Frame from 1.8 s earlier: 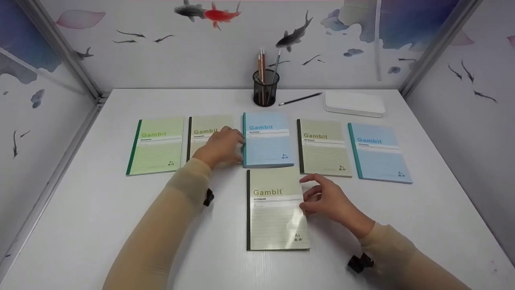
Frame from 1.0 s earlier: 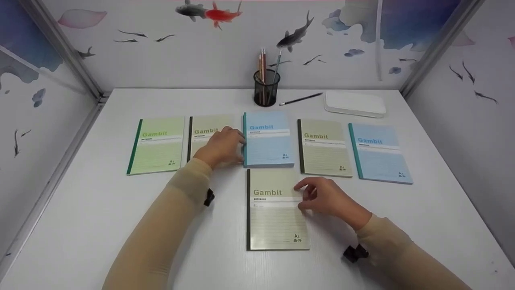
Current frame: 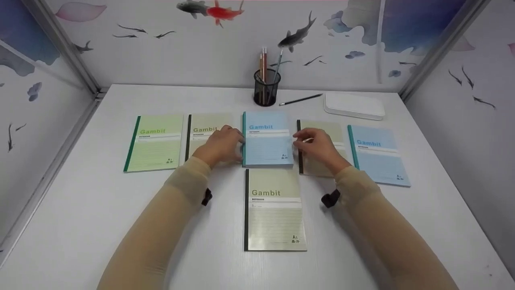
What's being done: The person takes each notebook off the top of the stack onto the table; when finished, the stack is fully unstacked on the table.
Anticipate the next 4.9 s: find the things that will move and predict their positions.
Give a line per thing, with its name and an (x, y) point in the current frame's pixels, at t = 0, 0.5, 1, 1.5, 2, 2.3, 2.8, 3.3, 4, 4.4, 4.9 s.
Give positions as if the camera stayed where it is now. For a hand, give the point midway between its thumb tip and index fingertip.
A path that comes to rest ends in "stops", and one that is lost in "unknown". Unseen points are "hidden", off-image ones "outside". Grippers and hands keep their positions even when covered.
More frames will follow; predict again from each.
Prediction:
blue Gambit notebook: (268, 139) (268, 139) (268, 139) (268, 139) (268, 138) (273, 138) (282, 140) (306, 157) (335, 195) (345, 206) (339, 214)
right hand: (297, 142) (293, 133) (290, 135) (291, 136) (293, 134) (298, 132) (309, 134) (333, 152) (360, 185) (370, 196) (365, 206)

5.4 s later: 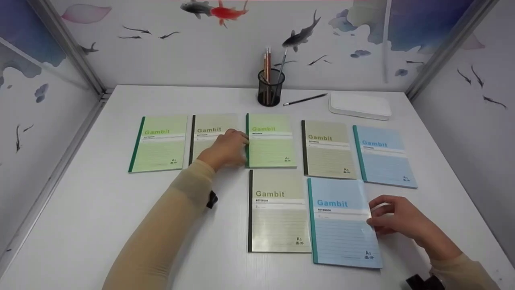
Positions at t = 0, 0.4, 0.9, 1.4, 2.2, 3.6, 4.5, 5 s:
left hand: (250, 152) (251, 152) (251, 153) (251, 152) (250, 152) (255, 144) (255, 129) (251, 127)
right hand: (369, 215) (369, 218) (363, 206) (327, 177) (296, 150) (292, 148) (293, 150) (295, 145)

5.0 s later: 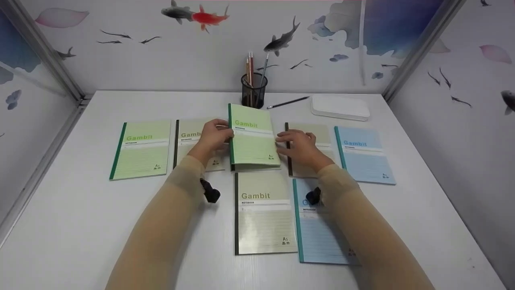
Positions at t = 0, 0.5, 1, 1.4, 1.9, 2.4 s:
green Gambit notebook: (253, 136) (235, 140) (213, 175) (203, 208) (201, 212) (199, 215)
left hand: (235, 130) (215, 137) (191, 169) (181, 198) (180, 206) (181, 210)

